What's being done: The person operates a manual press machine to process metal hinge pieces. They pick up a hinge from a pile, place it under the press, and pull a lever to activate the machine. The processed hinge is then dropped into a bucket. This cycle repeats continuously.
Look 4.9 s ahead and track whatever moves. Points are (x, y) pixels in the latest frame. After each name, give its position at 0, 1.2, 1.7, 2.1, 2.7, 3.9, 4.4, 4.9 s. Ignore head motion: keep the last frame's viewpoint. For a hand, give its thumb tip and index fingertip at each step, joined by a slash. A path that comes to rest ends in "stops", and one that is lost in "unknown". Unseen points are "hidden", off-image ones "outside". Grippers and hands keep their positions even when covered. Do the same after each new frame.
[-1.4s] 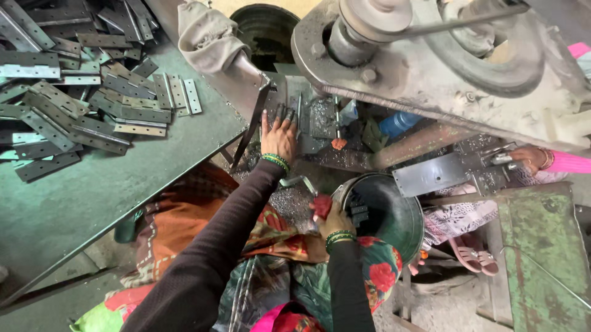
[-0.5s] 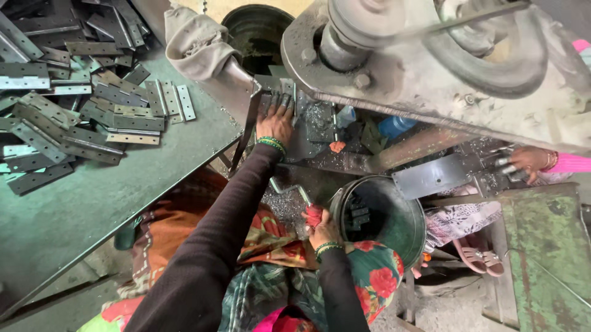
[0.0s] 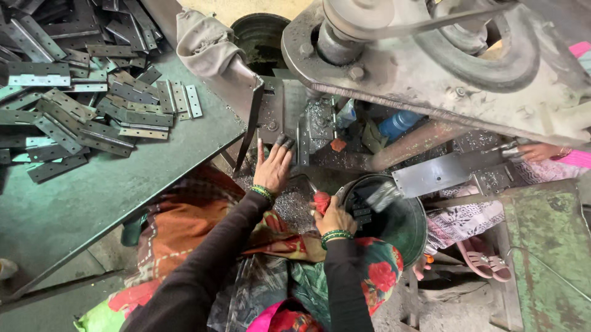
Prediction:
crank lever with red cloth-wrapped handle: (320, 201) (324, 203) (327, 205) (317, 214) (321, 214) (320, 209) (316, 210) (320, 216)
steel hinge: (298, 150) (297, 131) (297, 130) (298, 127) (298, 117) (297, 101) hidden hidden
shiny steel hinge: (187, 101) (187, 101) (187, 101) (187, 101) (187, 101) (187, 101) (187, 101) (178, 92)
dull grey steel hinge: (169, 96) (169, 96) (169, 96) (169, 96) (169, 96) (169, 96) (169, 96) (189, 114)
left hand: (288, 162)/(294, 143) (286, 143)/(293, 129) (290, 143)/(293, 133) (292, 148)/(294, 136) (292, 146)/(294, 128) (294, 136)/(297, 124) (255, 164)/(257, 154) (187, 103)/(177, 87)
right hand: (315, 213)/(334, 200) (322, 218)/(340, 206) (325, 221)/(342, 208) (316, 221)/(332, 207) (317, 222)/(333, 206) (320, 225)/(334, 208) (314, 224)/(327, 207) (320, 228)/(333, 213)

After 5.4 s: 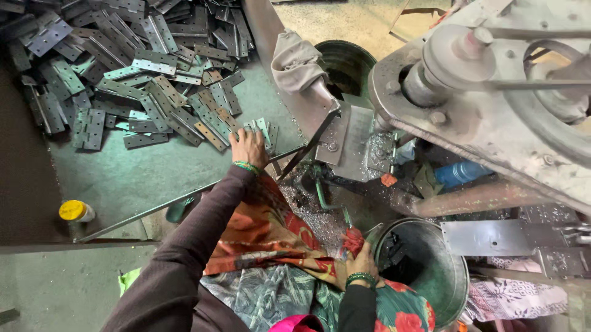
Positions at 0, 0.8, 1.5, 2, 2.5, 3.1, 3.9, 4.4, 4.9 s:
shiny steel hinge: (258, 134) (256, 139) (348, 160) (355, 154) (353, 153) (356, 146) (358, 131) (359, 127) (339, 157)
left hand: (262, 151)/(256, 132) (252, 143)/(248, 138) (334, 178)/(343, 162) (349, 173)/(349, 158) (345, 172)/(348, 160) (345, 165)/(350, 148) (352, 150)/(356, 135) (362, 149)/(357, 130) (342, 178)/(355, 172)

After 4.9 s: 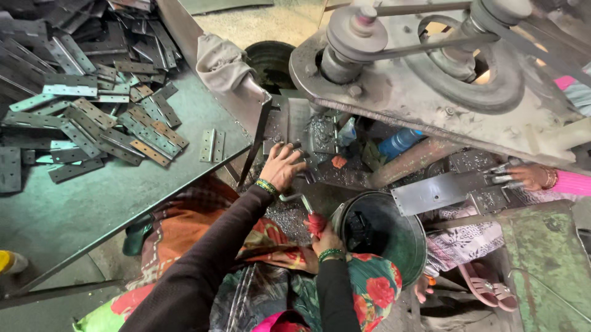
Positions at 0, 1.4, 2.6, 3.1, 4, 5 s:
crank lever with red cloth-wrapped handle: (316, 223) (326, 224) (327, 219) (321, 225) (311, 227) (318, 226)
shiny steel hinge: (286, 149) (301, 144) (302, 125) (301, 120) hidden hidden
dull grey steel hinge: (212, 146) (212, 146) (212, 146) (212, 146) (220, 141) (195, 159)
left hand: (295, 169)/(306, 162) (296, 161)/(298, 151) (296, 151)/(298, 133) (295, 159)/(300, 146) (225, 149)/(216, 124) (186, 167)/(201, 152)
right hand: (310, 234)/(325, 220) (320, 236)/(337, 219) (328, 235)/(341, 218) (318, 237)/(333, 220) (306, 237)/(321, 221) (315, 239)/(329, 222)

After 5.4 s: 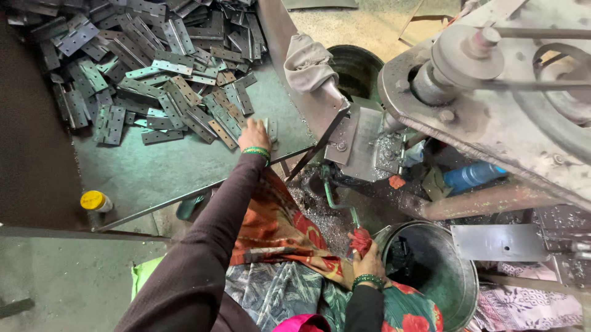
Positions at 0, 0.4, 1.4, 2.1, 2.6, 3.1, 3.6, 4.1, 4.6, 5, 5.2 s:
dull grey steel hinge: (269, 132) (274, 143) (338, 161) (359, 172) (364, 161) (362, 159) (365, 150) (366, 141) (367, 133) (364, 142) (358, 176)
left hand: (267, 137)/(261, 129) (272, 139)/(263, 124) (322, 157)/(322, 158) (353, 194)/(357, 164) (356, 175)/(359, 156) (355, 177)/(358, 161) (357, 166)/(361, 151) (357, 157)/(363, 143) (360, 146)/(364, 137) (364, 171)/(360, 145) (342, 187)/(352, 173)

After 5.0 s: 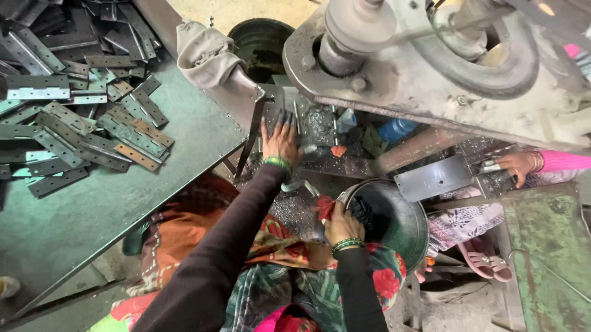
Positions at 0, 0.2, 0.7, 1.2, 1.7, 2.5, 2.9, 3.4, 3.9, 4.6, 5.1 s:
crank lever with red cloth-wrapped handle: (324, 207) (321, 212) (312, 213) (318, 214) (319, 216) (327, 204) (322, 214) (319, 216) (318, 217) (316, 217) (315, 213)
dull grey steel hinge: (295, 118) (299, 154) (286, 135) (291, 144) (295, 133) (296, 126) (296, 123) (297, 125) (296, 115) (289, 105) hidden
left hand: (303, 147)/(292, 122) (286, 169)/(292, 152) (299, 138)/(295, 126) (279, 156)/(291, 139) (293, 145)/(295, 130) (289, 142)/(291, 133) (293, 147)/(294, 134) (293, 147)/(294, 136) (296, 138)/(292, 121) (289, 141)/(288, 134) (281, 162)/(286, 143)
right hand: (325, 221)/(338, 204) (319, 224)/(333, 207) (311, 223)/(324, 212) (317, 225)/(330, 210) (319, 226)/(330, 211) (322, 219)/(341, 203) (315, 230)/(336, 210) (314, 223)/(332, 206) (311, 228)/(327, 209) (312, 231)/(331, 210) (312, 225)/(325, 210)

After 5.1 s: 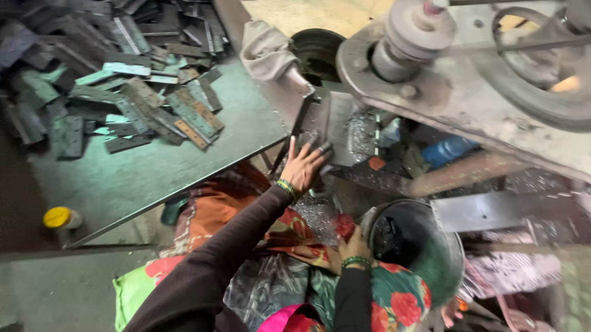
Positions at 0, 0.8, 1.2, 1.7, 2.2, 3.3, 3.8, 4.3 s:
brownish steel hinge: (205, 119) (223, 135) (224, 139) (303, 135) (336, 149) (340, 131) (341, 123) (341, 113)
steel hinge with rusty leaf: (193, 132) (223, 152) (223, 156) (208, 153) stops
left hand: (319, 167)/(328, 150) (227, 144)/(227, 126) (228, 143)/(222, 130) (294, 148)/(305, 132) (331, 169)/(329, 151) (334, 146)/(338, 135) (333, 139)/(338, 128) (339, 134)/(342, 118)

